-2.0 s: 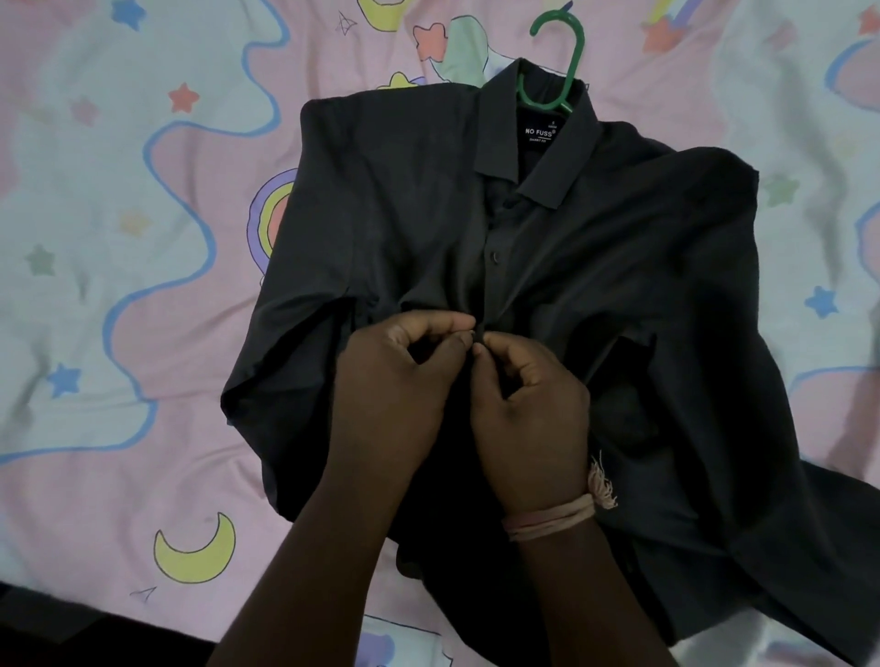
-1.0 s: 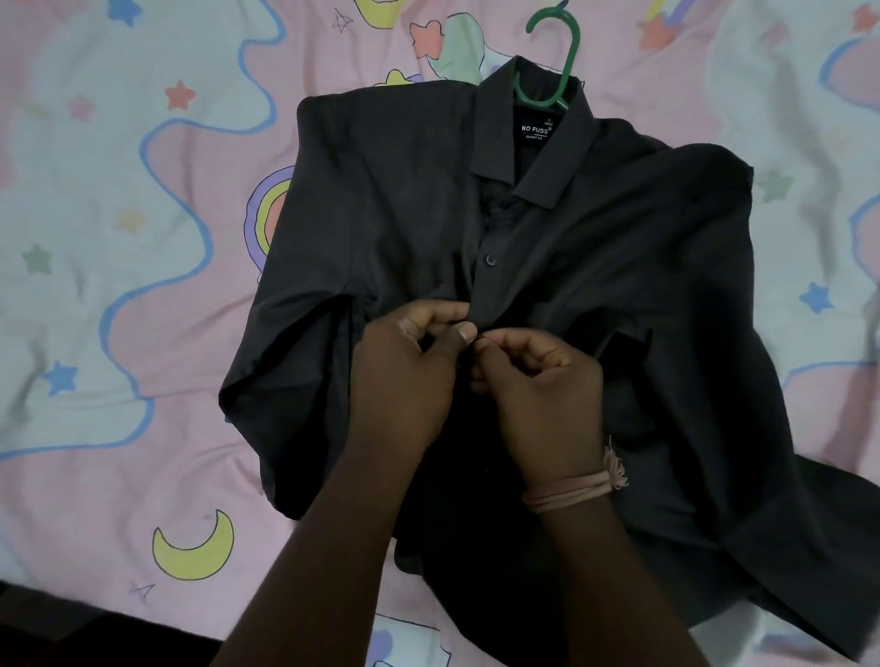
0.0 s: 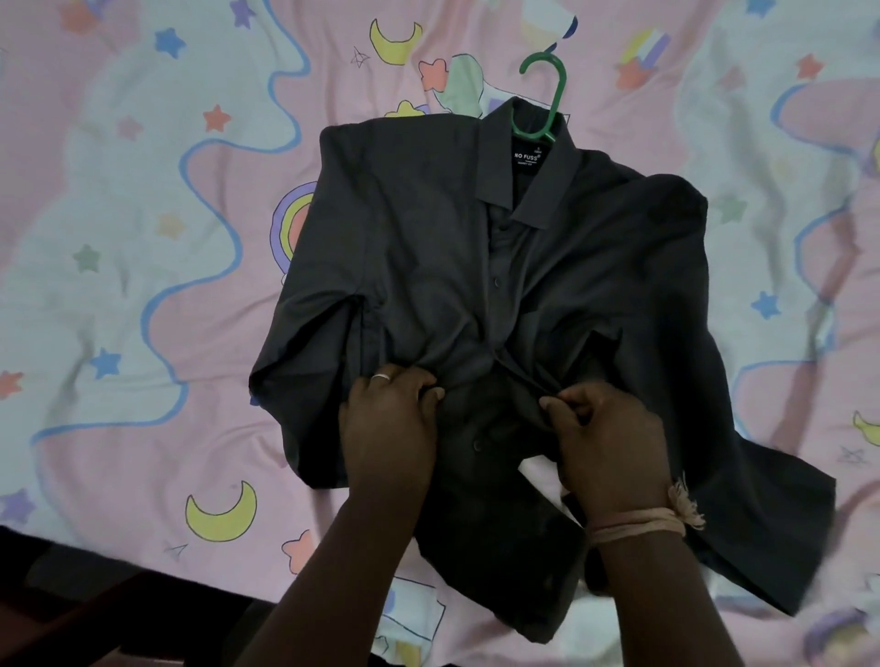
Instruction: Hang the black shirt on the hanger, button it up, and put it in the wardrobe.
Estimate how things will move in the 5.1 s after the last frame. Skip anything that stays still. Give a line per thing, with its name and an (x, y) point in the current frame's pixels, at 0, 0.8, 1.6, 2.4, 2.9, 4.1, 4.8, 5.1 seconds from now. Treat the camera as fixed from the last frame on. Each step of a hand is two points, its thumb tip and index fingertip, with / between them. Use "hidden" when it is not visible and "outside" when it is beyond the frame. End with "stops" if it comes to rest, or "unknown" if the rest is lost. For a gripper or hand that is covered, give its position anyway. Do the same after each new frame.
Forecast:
black button-up shirt: (506, 337) (503, 334) (503, 327) (508, 330) (512, 364) (516, 382) (512, 422) (512, 427)
left hand: (436, 392)/(431, 387) (457, 395)/(460, 390) (450, 363)/(463, 387) (392, 419)/(398, 407) (405, 522)/(369, 452) (425, 458)/(425, 455) (436, 544)/(456, 554) (439, 535)/(451, 539)
right hand: (549, 397)/(553, 403) (483, 398)/(484, 388) (473, 384)/(472, 387) (575, 410)/(573, 395) (614, 509)/(604, 455) (485, 519)/(485, 518) (471, 538)/(472, 527) (473, 551)/(469, 528)

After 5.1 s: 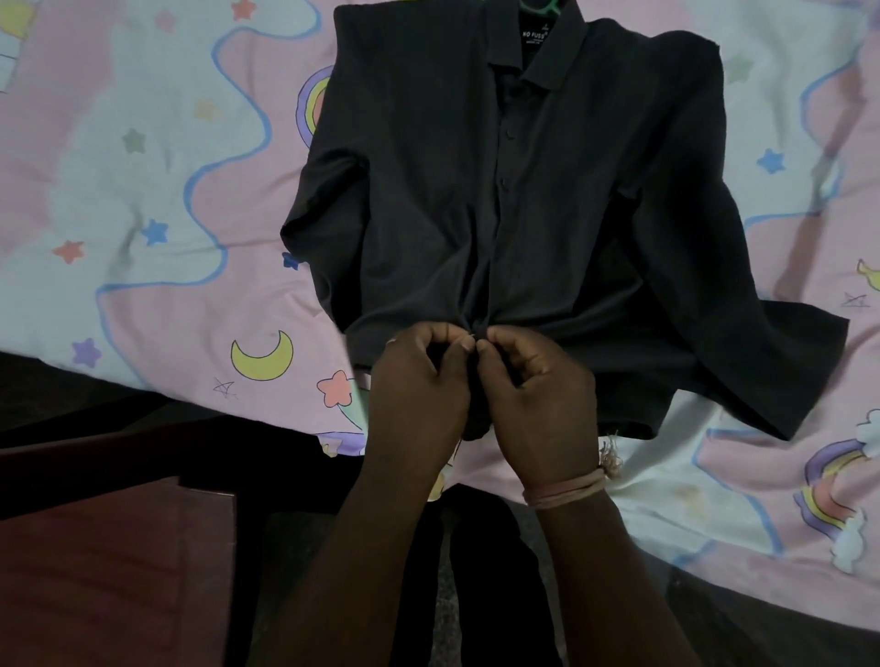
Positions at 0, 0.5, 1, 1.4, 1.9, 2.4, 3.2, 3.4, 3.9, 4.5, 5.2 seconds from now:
black button-up shirt: (523, 227) (526, 222) (529, 222) (523, 216) (524, 201) (551, 189) (822, 10) outside outside outside hidden
left hand: (458, 336)/(469, 340) (480, 309)/(495, 338) (482, 324)/(499, 344) (484, 353)/(474, 321) (426, 316)/(437, 302) (464, 347)/(493, 351) (677, 301)/(694, 291) (675, 318)/(729, 331) (564, 88)/(626, 98) (635, 100)/(588, 116) outside
right hand: (489, 344)/(485, 331) (496, 339)/(501, 338) (507, 352)/(504, 347) (526, 331)/(520, 319) (614, 326)/(620, 308) (524, 352)/(522, 381) (683, 255)/(648, 297) (728, 314)/(768, 384) outside unknown

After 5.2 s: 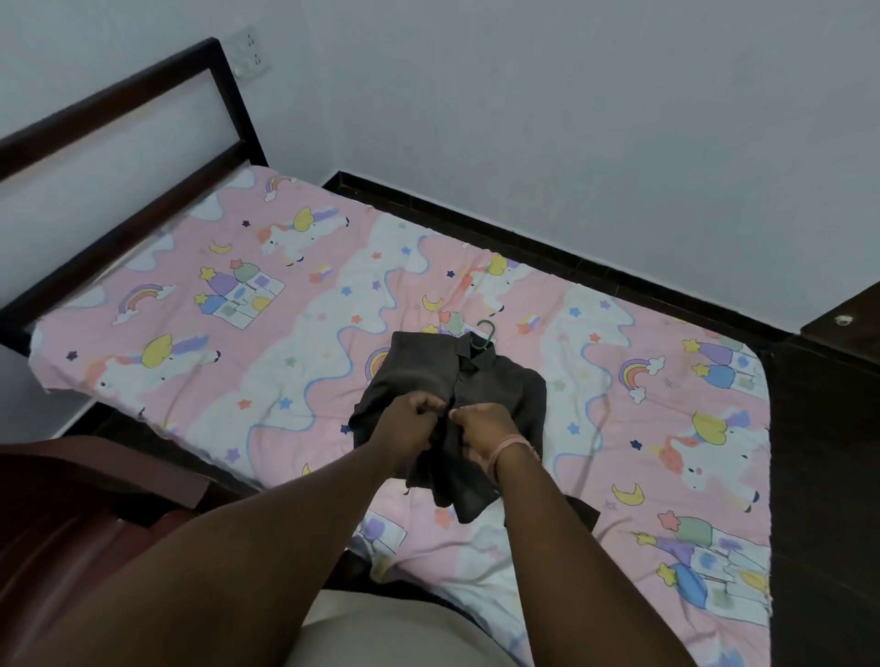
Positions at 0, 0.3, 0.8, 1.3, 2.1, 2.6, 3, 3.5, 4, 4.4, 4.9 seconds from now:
black button-up shirt: (457, 396) (457, 402) (458, 414) (457, 413) (461, 409) (466, 407) (465, 411) (463, 413) (460, 415) stops
left hand: (431, 410)/(442, 412) (438, 417)/(439, 421) (442, 431)/(445, 439) (433, 420)/(446, 425) (447, 425)/(448, 432) (449, 420)/(451, 427) (447, 425)/(453, 418) (455, 430)/(452, 419) (441, 412)/(441, 415) (440, 401)/(431, 406) (453, 402)/(458, 410)
right hand: (451, 424)/(451, 430) (441, 426)/(439, 438) (450, 430)/(450, 431) (453, 438)/(450, 438) (453, 439)/(460, 427) (444, 446)/(439, 434) (476, 418)/(458, 419) (468, 415)/(462, 415) (472, 409)/(470, 411) (492, 398)/(498, 391) (469, 398)/(471, 388)

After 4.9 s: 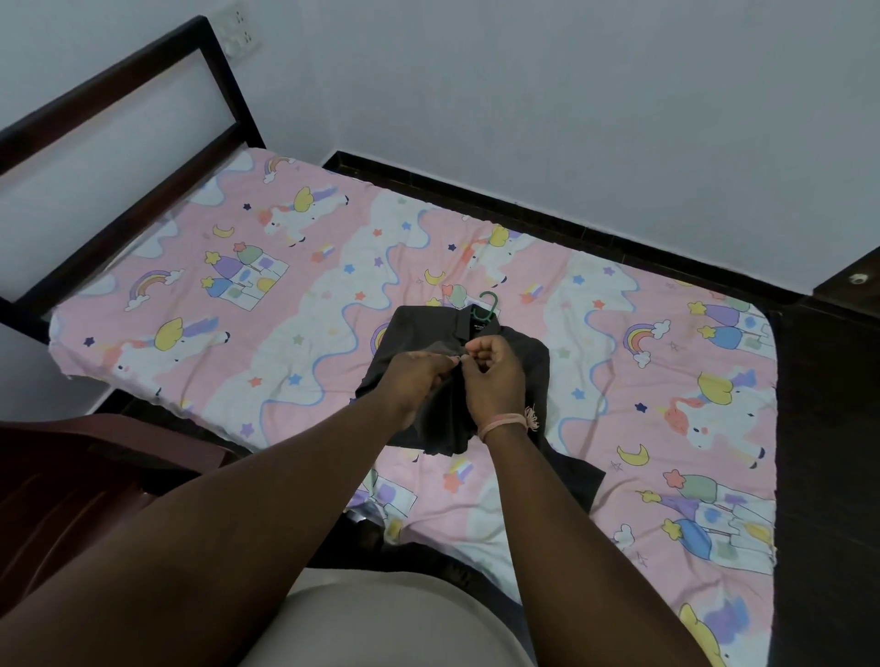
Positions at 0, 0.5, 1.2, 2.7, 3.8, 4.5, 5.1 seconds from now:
black button-up shirt: (458, 378) (457, 380) (465, 378) (465, 384) (449, 361) (458, 389) (463, 353)
green plastic hanger: (492, 308) (492, 308) (492, 308) (492, 308) (492, 308) (490, 307) (505, 267)
left hand: (452, 363)/(457, 369) (448, 376)/(441, 383) (458, 368)/(476, 384) (430, 377)/(438, 382) (428, 374)/(431, 372) (446, 307)/(447, 297) (434, 291)/(431, 297)
right hand: (468, 358)/(469, 348) (464, 372)/(465, 364) (473, 376)/(475, 364) (486, 384)/(491, 381) (461, 394)/(464, 385) (499, 337)/(505, 331) (516, 294)/(518, 292)

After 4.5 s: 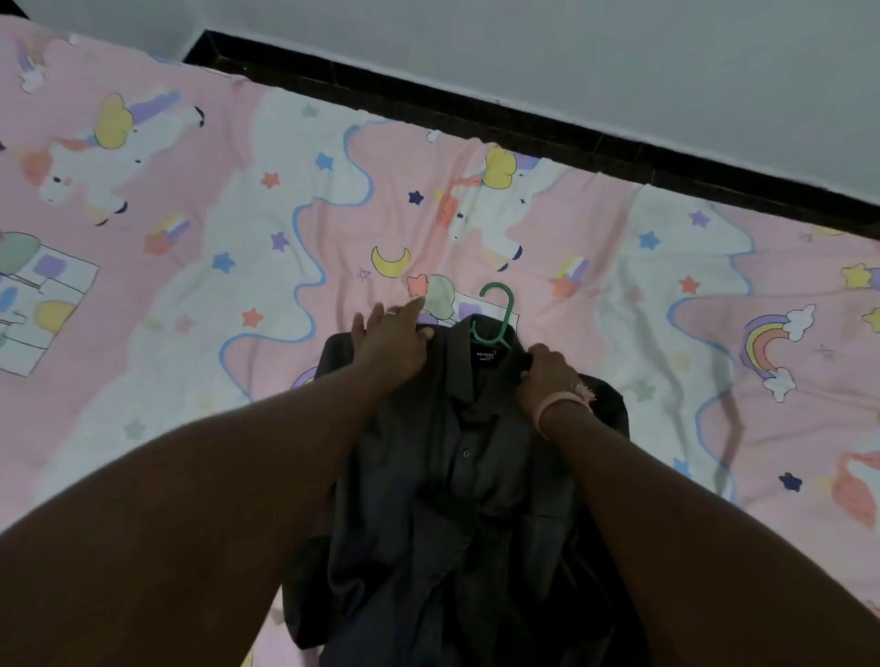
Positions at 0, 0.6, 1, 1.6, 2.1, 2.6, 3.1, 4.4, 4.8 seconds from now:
black button-up shirt: (465, 495) (485, 502) (677, 423) hidden hidden hidden hidden hidden hidden
green plastic hanger: (506, 319) (566, 270) hidden hidden hidden hidden hidden hidden hidden
left hand: (421, 329)/(419, 303) (394, 342)/(388, 349) unknown
right hand: (527, 379)/(534, 359) (597, 335)/(602, 329) outside unknown

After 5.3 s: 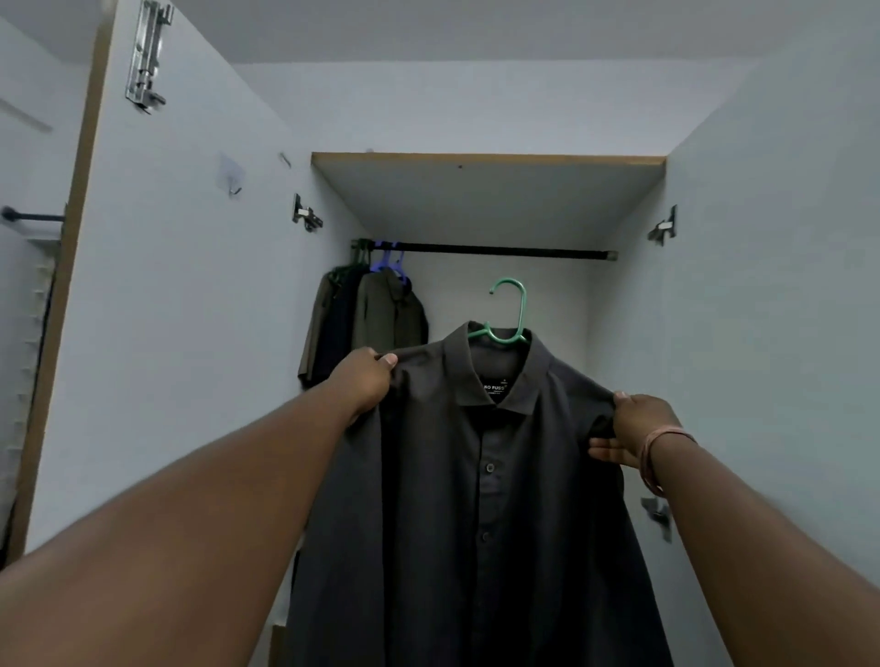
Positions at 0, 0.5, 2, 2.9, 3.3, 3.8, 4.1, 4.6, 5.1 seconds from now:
black button-up shirt: (481, 509) (435, 434) (414, 344) (401, 330) (387, 346) (379, 372) (384, 381) (384, 394) (378, 402)
green plastic hanger: (521, 314) (473, 307) (435, 272) (424, 248) (416, 258) stops
left hand: (390, 350)/(384, 367) (376, 321)/(368, 334) (393, 263)/(386, 263) (392, 246)/(380, 246) (387, 266)/(373, 270) (388, 302)/(379, 279) (373, 321)/(378, 295) (379, 358)/(373, 331) (361, 379)/(355, 372)
right hand: (619, 396)/(606, 404) (518, 379)/(524, 380) (467, 308)/(465, 310) (448, 291)/(450, 290) (431, 302)/(431, 303) (416, 320)/(433, 314) (421, 319)/(426, 316) (399, 362)/(413, 351) (386, 373)/(395, 371)

